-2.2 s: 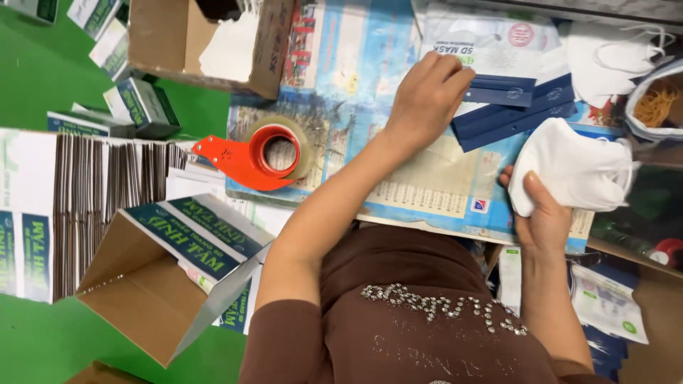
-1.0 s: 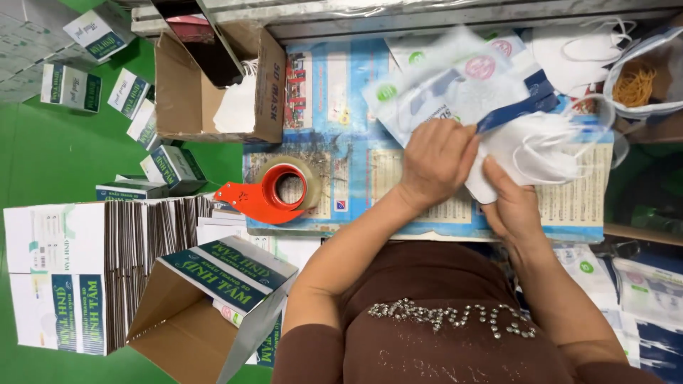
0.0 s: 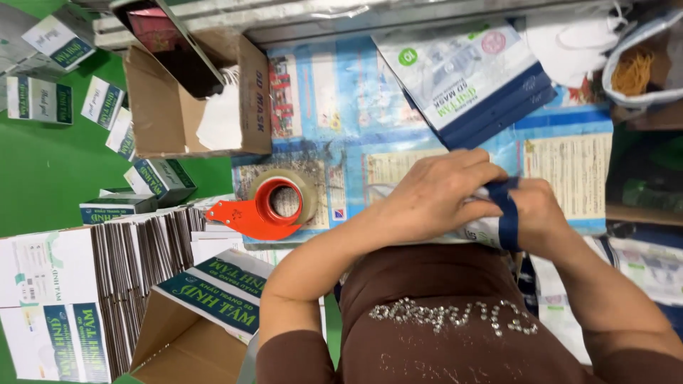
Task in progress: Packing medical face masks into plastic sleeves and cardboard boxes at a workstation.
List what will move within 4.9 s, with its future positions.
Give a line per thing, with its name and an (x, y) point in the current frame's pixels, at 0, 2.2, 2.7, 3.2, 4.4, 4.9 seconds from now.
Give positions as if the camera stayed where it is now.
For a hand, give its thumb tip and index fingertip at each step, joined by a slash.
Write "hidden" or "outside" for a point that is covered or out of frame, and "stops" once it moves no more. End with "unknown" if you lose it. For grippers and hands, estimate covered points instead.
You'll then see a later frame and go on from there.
blue and white mask pouch: (470, 213) (280, 197) stops
left hand: (494, 211)/(500, 175) (464, 192)/(469, 159) unknown

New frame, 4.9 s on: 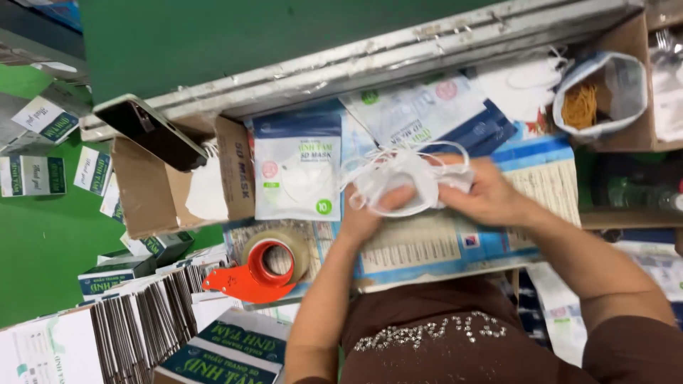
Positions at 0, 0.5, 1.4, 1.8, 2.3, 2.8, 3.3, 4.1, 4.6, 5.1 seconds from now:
blue and white mask pouch: (432, 115) (432, 115) (432, 115) (432, 115) (432, 115) (432, 115) (432, 115) (432, 115) (456, 161) (441, 161)
stack of white masks: (406, 181) (441, 214) (432, 220) (448, 219) (446, 248) (572, 332) (448, 264) (458, 308) (535, 222) (514, 217)
single white mask: (514, 85) (511, 114) (480, 201) (466, 222) hidden hidden hidden hidden hidden hidden
left hand: (410, 198)/(395, 169) (430, 213)/(425, 207) (428, 219)/(430, 211) (431, 233)/(431, 225) (430, 274)/(441, 229) (387, 239)/(430, 217) (419, 296)/(440, 239) (427, 293)/(440, 284) (447, 189)/(448, 185) (427, 184)/(426, 182)
right hand: (441, 189)/(427, 159) (501, 138)/(506, 124) (483, 231)/(486, 197) (453, 249)/(449, 230) (456, 271)/(468, 250) (481, 288)/(482, 251) (461, 287)/(472, 247) (445, 285)/(447, 246) (496, 229)/(489, 213) (472, 226)/(473, 206)

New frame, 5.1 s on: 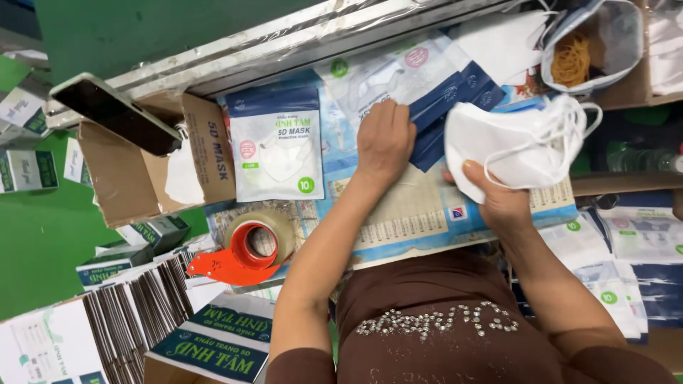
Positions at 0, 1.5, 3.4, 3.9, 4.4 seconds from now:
blue and white mask pouch: (403, 91) (456, 231) (250, 165) stops
stack of white masks: hidden hidden hidden (387, 186) (563, 194)
left hand: (411, 123)/(408, 121) (469, 214)/(469, 190) (276, 170)/(246, 147) (381, 202)/(375, 165) (330, 169)/(386, 159)
right hand: (466, 164)/(467, 141) (486, 214)/(482, 198) unknown

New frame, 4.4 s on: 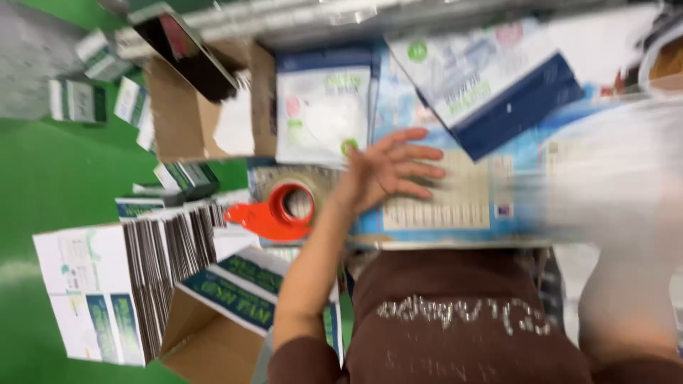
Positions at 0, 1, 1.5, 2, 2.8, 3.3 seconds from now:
blue and white mask pouch: (480, 80) (480, 80) (450, 104) (433, 115) (450, 192) (466, 220)
stack of white masks: (619, 176) (497, 219) (554, 176) (528, 164) hidden hidden
left hand: (381, 144)/(432, 140) (474, 200)/(480, 174) (474, 140)/(471, 140) (466, 145)/(463, 139) (503, 235)/(501, 213) (503, 228)/(510, 205)
right hand: (505, 216)/(502, 173) (489, 224)/(487, 195) (507, 184)/(510, 165) (491, 171)/(492, 157) (506, 217)/(507, 208) (509, 234)/(512, 213)

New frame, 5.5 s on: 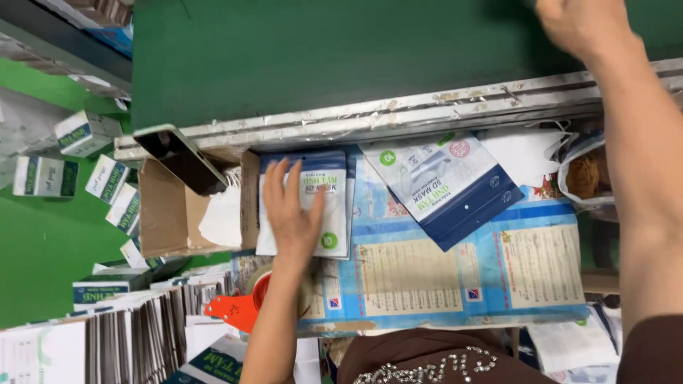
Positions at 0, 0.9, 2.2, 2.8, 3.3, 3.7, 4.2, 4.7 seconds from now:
blue and white mask pouch: (438, 183) (438, 183) (488, 182) (484, 260) (502, 295) (506, 278) (334, 189) (332, 171)
stack of white masks: hidden (492, 273) (520, 228) (516, 295) hidden hidden hidden hidden
left hand: (323, 188)/(297, 162) (459, 309)/(469, 264) (476, 209)/(475, 204) (513, 299)/(513, 278) (531, 297)/(529, 277) (523, 268)/(516, 260) (333, 178)/(293, 145) (345, 185)/(318, 153)

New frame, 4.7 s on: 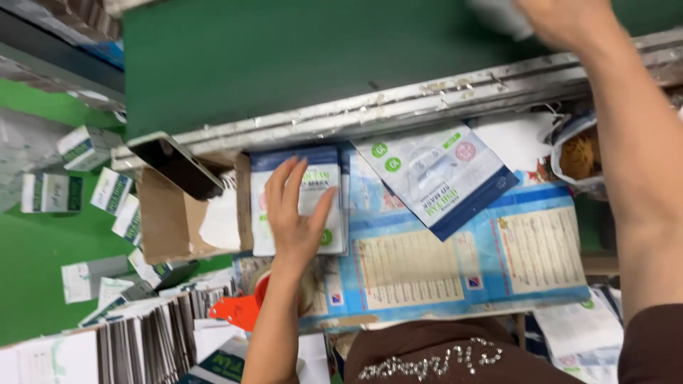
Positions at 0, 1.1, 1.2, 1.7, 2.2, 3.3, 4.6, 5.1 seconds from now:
blue and white mask pouch: (435, 176) (435, 176) (435, 176) (471, 151) (469, 155) (484, 259) (517, 272) (298, 177)
stack of white masks: hidden (503, 252) (503, 271) (582, 217) (574, 228) hidden hidden hidden
left hand: (335, 192)/(304, 162) (489, 256)/(498, 230) (490, 269)/(503, 246) (496, 198)/(501, 189) (497, 202)/(496, 201) (532, 308)/(537, 271) (489, 260)/(469, 213) (290, 177)/(270, 162)

